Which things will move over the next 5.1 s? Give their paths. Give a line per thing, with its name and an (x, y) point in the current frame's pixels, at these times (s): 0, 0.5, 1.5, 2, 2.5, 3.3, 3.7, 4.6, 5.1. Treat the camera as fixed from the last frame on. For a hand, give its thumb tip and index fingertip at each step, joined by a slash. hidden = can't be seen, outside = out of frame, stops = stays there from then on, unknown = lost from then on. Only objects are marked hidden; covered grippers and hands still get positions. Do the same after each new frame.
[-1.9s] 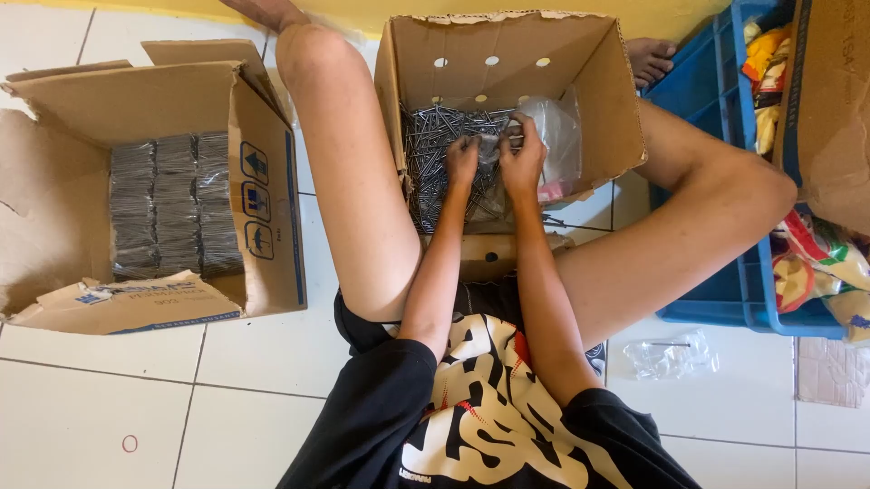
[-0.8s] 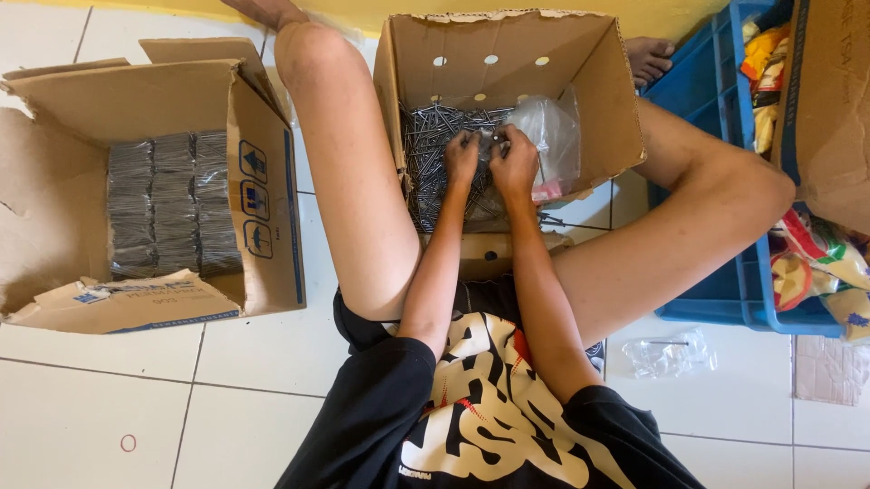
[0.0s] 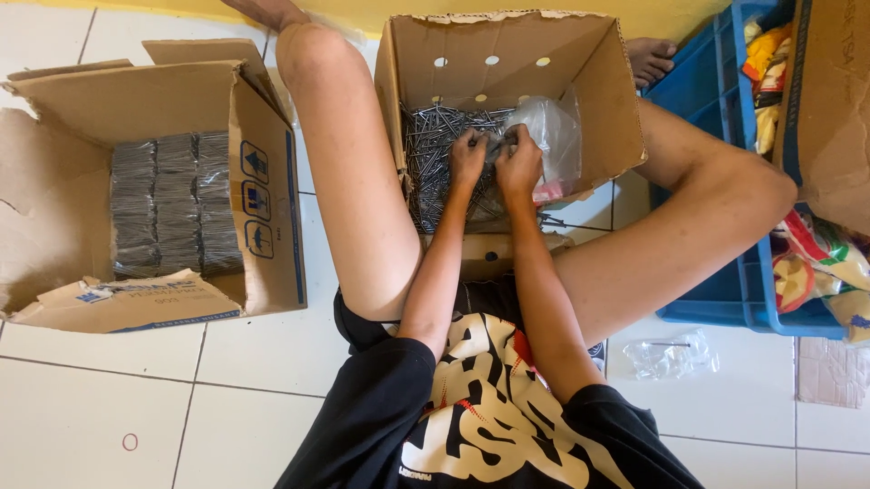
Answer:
right hand: (508, 148)/(507, 137) (496, 146)/(492, 139) (488, 145)/(484, 138) (489, 145)/(485, 138) (491, 140)/(490, 135) (501, 154)/(499, 147) (480, 194)/(481, 193) (471, 193)/(473, 192) (471, 193)/(474, 191)

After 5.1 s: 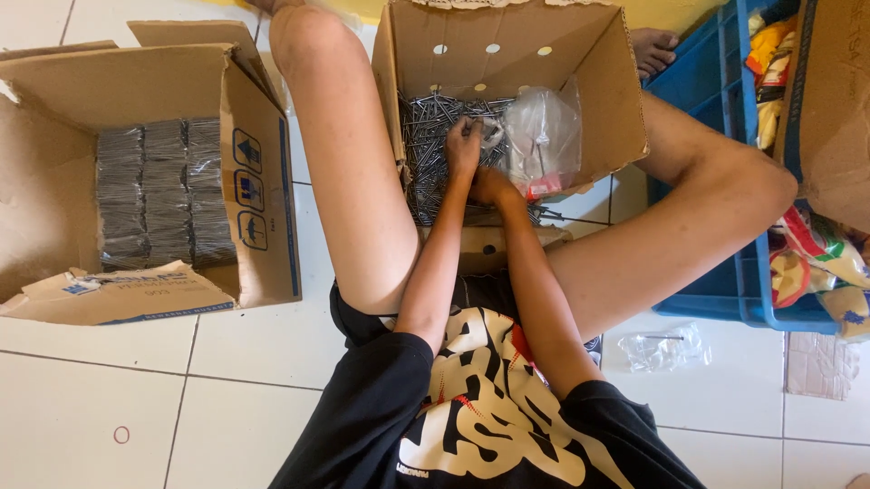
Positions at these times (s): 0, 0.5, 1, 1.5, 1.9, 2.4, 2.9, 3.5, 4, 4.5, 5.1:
bunch of steel nails: hidden hidden hidden hidden hidden hidden hidden hidden hidden (491, 171) (517, 132)
right hand: (471, 185)/(473, 182) (469, 185)/(472, 182) (468, 186)/(471, 182) (468, 186)/(469, 183) (467, 187)/(468, 183) (473, 185)/(472, 183) (474, 175)/(475, 172) (472, 174)/(470, 168) (469, 173)/(469, 169) (489, 179)/(487, 175) (514, 140)/(508, 129)

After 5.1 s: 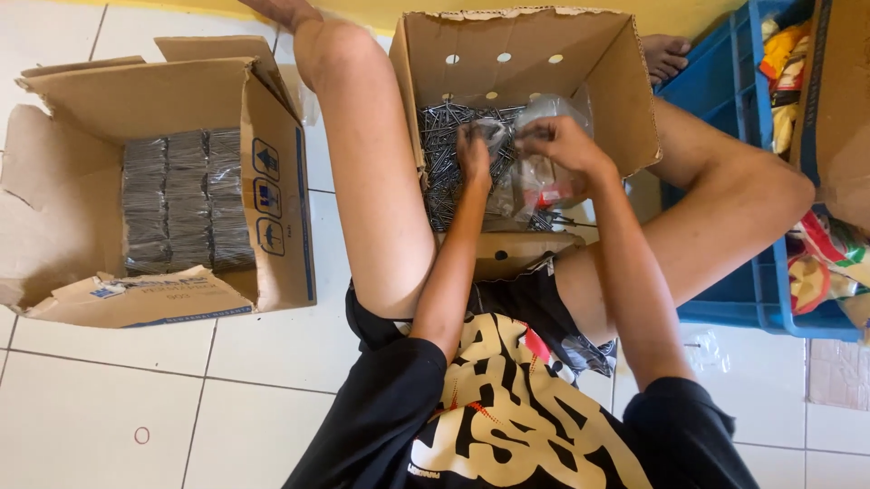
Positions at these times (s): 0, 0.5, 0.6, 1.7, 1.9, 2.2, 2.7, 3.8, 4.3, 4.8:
bunch of steel nails: hidden hidden hidden hidden hidden hidden hidden hidden (502, 168) (511, 138)
right hand: (519, 146)/(513, 136) (511, 140)/(509, 130) (516, 135)/(511, 130) (497, 204)/(495, 183) (496, 205)/(498, 195) (490, 204)/(496, 195) (486, 190)/(491, 182) (495, 185)/(497, 186) (505, 182)/(503, 171) (508, 149)/(511, 140)

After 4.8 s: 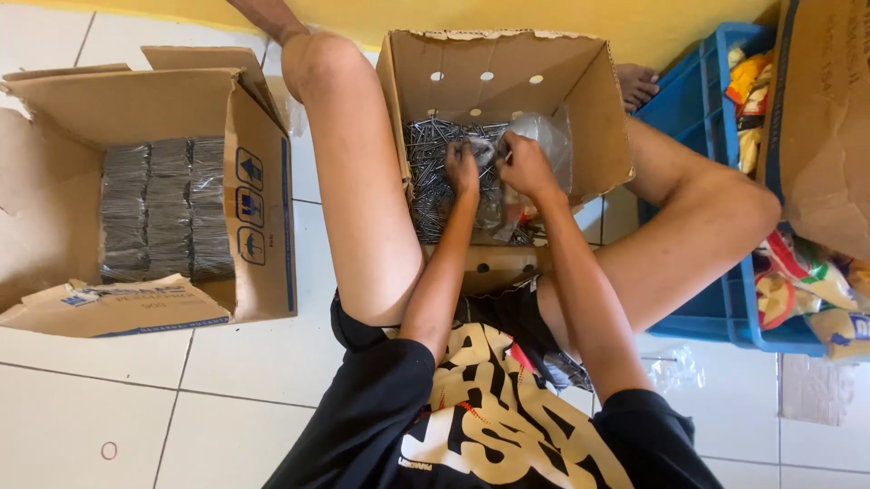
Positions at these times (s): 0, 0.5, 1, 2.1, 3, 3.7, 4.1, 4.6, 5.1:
bunch of steel nails: (503, 152) (483, 151) hidden hidden hidden hidden hidden hidden hidden
left hand: (467, 139)/(471, 147) (470, 140)/(472, 146) (468, 138)/(471, 144) (487, 142)/(488, 149) (478, 144)/(474, 151) (478, 143)/(475, 150) (478, 144)/(476, 151) (470, 144)/(472, 153) (465, 142)/(470, 152)
right hand: (500, 162)/(503, 154) (484, 156)/(481, 153) (487, 145)/(482, 144) (495, 158)/(495, 159) (492, 166)/(483, 158) (488, 170)/(482, 162) (488, 174)/(489, 173) (493, 172)/(492, 158) (501, 195)/(504, 185)

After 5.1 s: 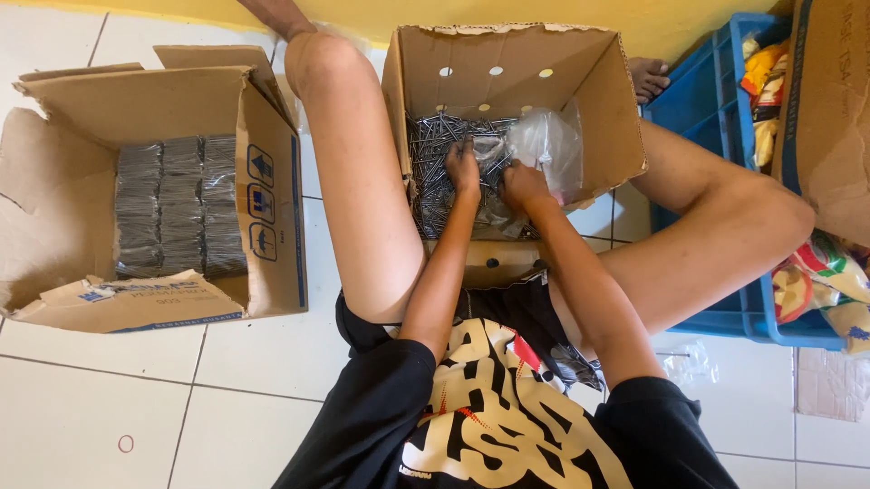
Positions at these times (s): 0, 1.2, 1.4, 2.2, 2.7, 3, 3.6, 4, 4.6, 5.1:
left hand: (469, 136)/(474, 146) (470, 138)/(475, 149) (470, 137)/(475, 148) (472, 137)/(477, 148) (477, 137)/(479, 147) (475, 140)/(479, 150) (487, 140)/(489, 152) (487, 139)/(490, 151) (493, 141)/(493, 153) (498, 144)/(493, 152)
right hand: (506, 190)/(509, 180) (512, 143)/(511, 140) (498, 138)/(497, 131) (504, 144)/(501, 140) (504, 142)/(501, 141) (503, 145)/(500, 144) (505, 149)/(503, 149) (506, 149)/(503, 146) (499, 152)/(494, 144) (499, 154)/(497, 151)

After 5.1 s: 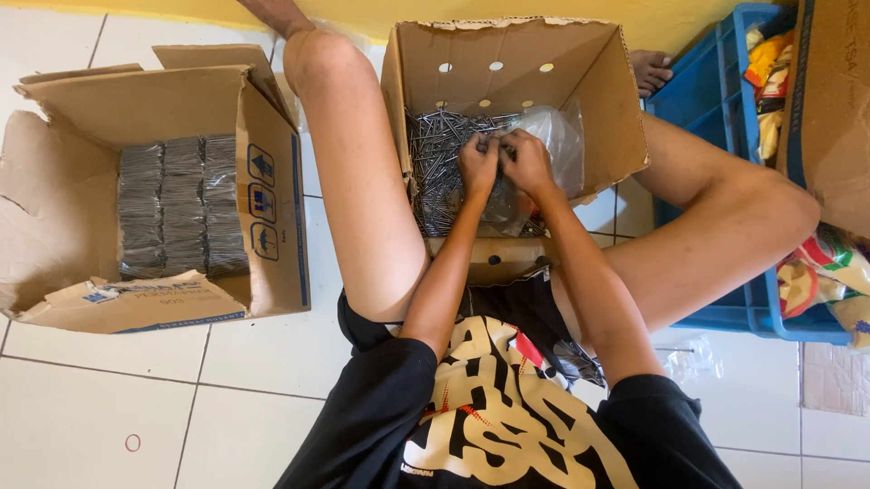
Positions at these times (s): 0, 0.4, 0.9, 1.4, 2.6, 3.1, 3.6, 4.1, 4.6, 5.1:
bunch of steel nails: hidden hidden hidden hidden (513, 161) (520, 146) (525, 124) (498, 141) hidden hidden
left hand: (499, 140)/(494, 148) (496, 139)/(494, 148) (478, 134)/(483, 148) (477, 133)/(482, 148) (477, 134)/(482, 148) (479, 136)/(484, 148) (482, 138)/(480, 143) stops
right hand: (499, 150)/(497, 147) (509, 156)/(502, 151) (503, 192)/(505, 176) (486, 205)/(495, 195) (513, 172)/(512, 166) (522, 150)/(518, 146) (518, 120)/(518, 115) (501, 145)/(502, 145) (499, 156)/(498, 153) (501, 162)/(497, 159)

